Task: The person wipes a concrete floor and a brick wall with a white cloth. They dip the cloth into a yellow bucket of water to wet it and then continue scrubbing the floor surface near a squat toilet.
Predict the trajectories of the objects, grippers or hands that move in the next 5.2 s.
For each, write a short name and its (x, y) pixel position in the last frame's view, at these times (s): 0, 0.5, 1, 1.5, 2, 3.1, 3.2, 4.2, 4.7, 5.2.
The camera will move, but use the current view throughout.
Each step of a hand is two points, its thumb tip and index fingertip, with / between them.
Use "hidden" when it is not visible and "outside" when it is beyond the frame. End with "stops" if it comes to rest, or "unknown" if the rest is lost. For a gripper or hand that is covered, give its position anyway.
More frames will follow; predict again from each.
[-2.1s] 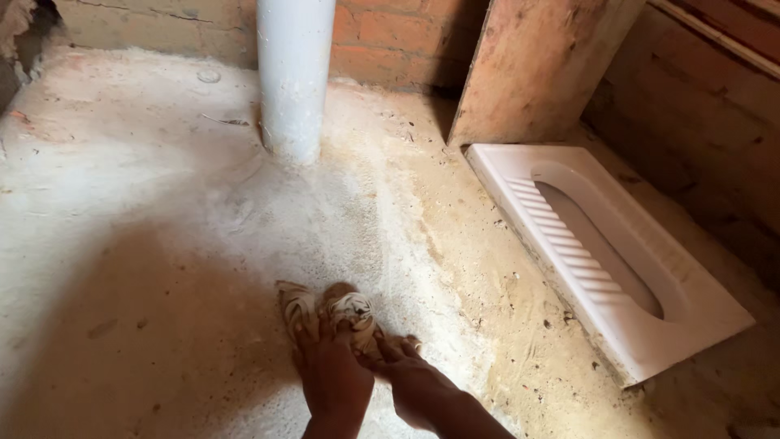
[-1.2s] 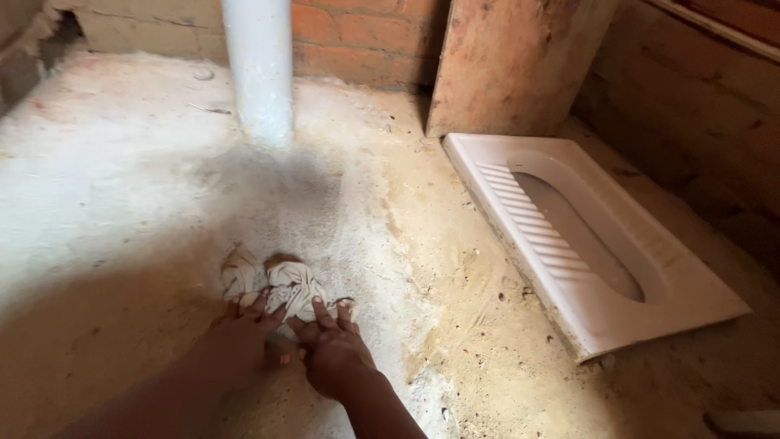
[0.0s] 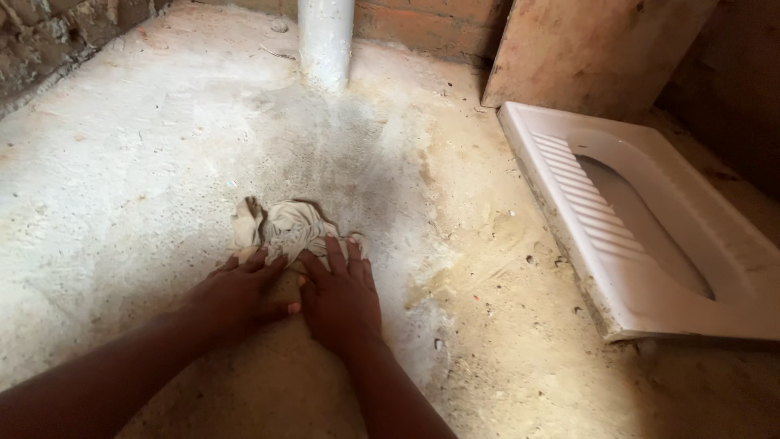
white cloth: (292, 232) (281, 247) (293, 295) (215, 335) (261, 312) (279, 292) (279, 287) (233, 339) (218, 367) (29, 245)
left hand: (297, 318)/(302, 275) (313, 354)/(280, 278) (279, 366)/(282, 315) (200, 343)/(199, 286) (254, 340)/(275, 286) (283, 328)/(294, 270) (284, 325)/(293, 266) (250, 369)/(262, 325) (188, 378)/(205, 376) outside
right hand: (301, 282)/(304, 253) (302, 282)/(306, 257) (294, 374)/(299, 345) (181, 431)/(198, 377) (260, 363)/(282, 315) (283, 345)/(300, 297) (280, 338)/(299, 292) outside/(277, 381) (257, 437)/(255, 423) (130, 361)/(80, 274)

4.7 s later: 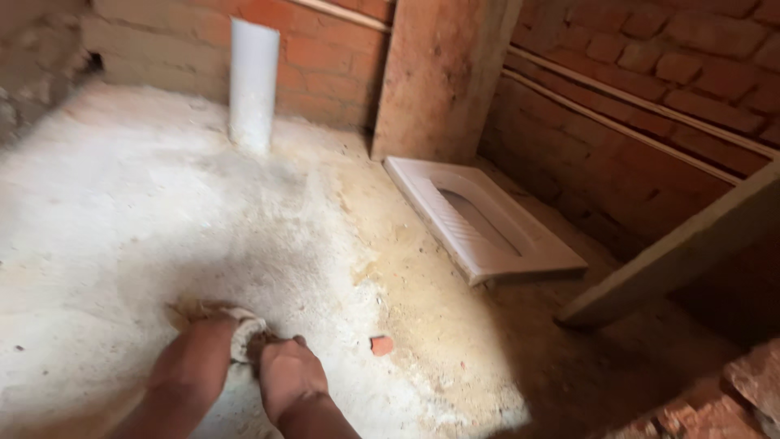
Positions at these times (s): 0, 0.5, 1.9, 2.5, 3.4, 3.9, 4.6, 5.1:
white cloth: (241, 332) (233, 214) outside hidden outside outside hidden outside
left hand: (226, 336)/(230, 341) (202, 236)/(204, 189) outside outside outside outside outside outside
right hand: (277, 372)/(270, 369) (277, 261)/(255, 225) outside unknown

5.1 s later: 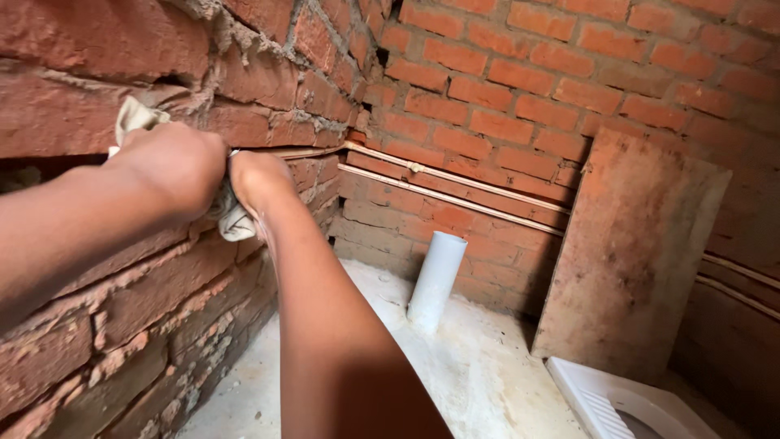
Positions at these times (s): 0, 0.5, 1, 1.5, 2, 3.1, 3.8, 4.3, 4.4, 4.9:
white cloth: (222, 195) (172, 145) (229, 197) (189, 151) (226, 204) (235, 209) (207, 167) (239, 211) (237, 206) (192, 177)
left hand: (200, 178)/(208, 170) (162, 215)/(193, 149) (194, 185)/(202, 180) (184, 193)/(197, 189) (195, 182)/(209, 174) (232, 165)/(236, 152) (180, 184)/(191, 179) (224, 151)/(230, 145) (214, 156)/(220, 150) (193, 208)/(206, 192)
right hand: (240, 157)/(236, 168) (216, 166)/(219, 159) (248, 166)/(242, 183) (227, 176)/(217, 158) (251, 159)/(245, 172) (237, 162)/(242, 174) (228, 182)/(219, 156) (250, 158)/(244, 171) (260, 164)/(255, 174) (246, 207)/(220, 163)

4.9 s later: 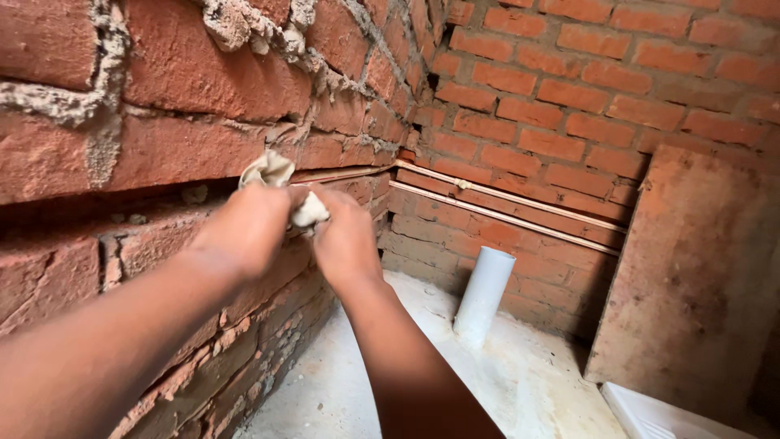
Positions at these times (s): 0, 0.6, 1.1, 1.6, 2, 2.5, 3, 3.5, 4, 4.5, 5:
white cloth: (290, 195) (306, 205) (322, 306) (323, 404) outside outside outside outside outside outside outside
left hand: (291, 221)/(299, 208) (295, 251)/(306, 222) (299, 342)/(327, 320) (309, 428)/(327, 403) outside outside outside outside outside outside outside
right hand: (330, 221)/(312, 183) (339, 259)/(325, 223) (348, 352)/(340, 313) (350, 435)/(347, 401) outside outside outside outside outside outside outside

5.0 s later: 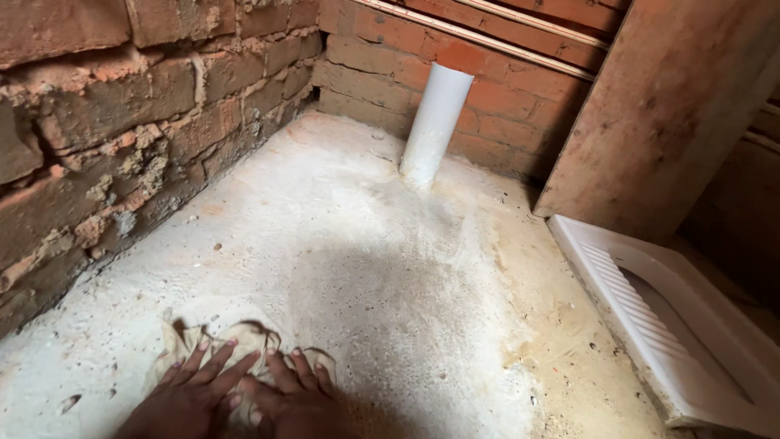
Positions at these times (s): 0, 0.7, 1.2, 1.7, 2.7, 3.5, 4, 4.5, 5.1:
white cloth: (244, 354) (242, 365) (250, 328) (250, 353) (255, 355) (273, 324) (272, 331) (349, 342) (300, 302)
left hand: (233, 403)/(250, 358) (242, 413)/(260, 369) (252, 368)/(267, 325) (244, 409)/(264, 360) (247, 402)/(264, 353) (274, 362)/(287, 314) (284, 367)/(289, 320) (356, 393)/(368, 341) (300, 333)/(312, 300)
right hand: (254, 417)/(246, 384) (240, 433)/(245, 398) (268, 380)/(268, 350) (265, 424)/(260, 383) (266, 424)/(260, 377) (279, 369)/(283, 334) (278, 378)/(286, 341) (367, 403)/(372, 364) (302, 349)/(317, 314)

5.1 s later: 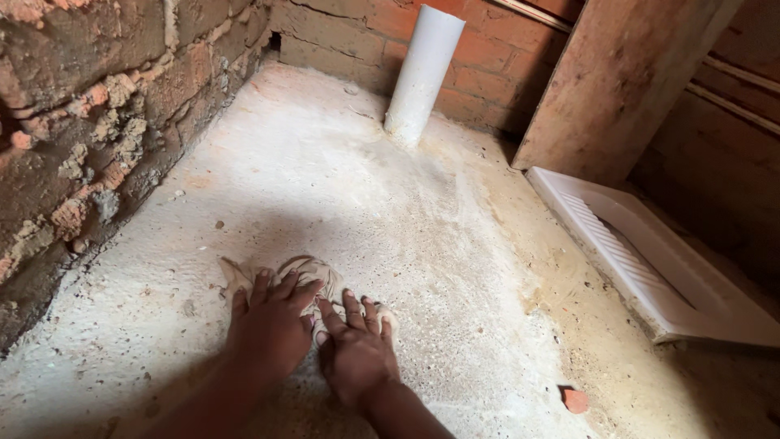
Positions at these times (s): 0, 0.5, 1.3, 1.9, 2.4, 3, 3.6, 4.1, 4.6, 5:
white cloth: (307, 288) (377, 313) (407, 357) (500, 409) (627, 396) (759, 385) outside hidden hidden hidden
left hand: (313, 321)/(318, 284) (389, 342)/(394, 310) (406, 389)/(428, 357) (450, 392)/(471, 353) outside/(605, 373) outside/(749, 389) outside unknown
right hand: (322, 338)/(328, 298) (408, 361)/(403, 322) (428, 428)/(425, 387) outside/(517, 387) outside/(675, 377) outside outside unknown

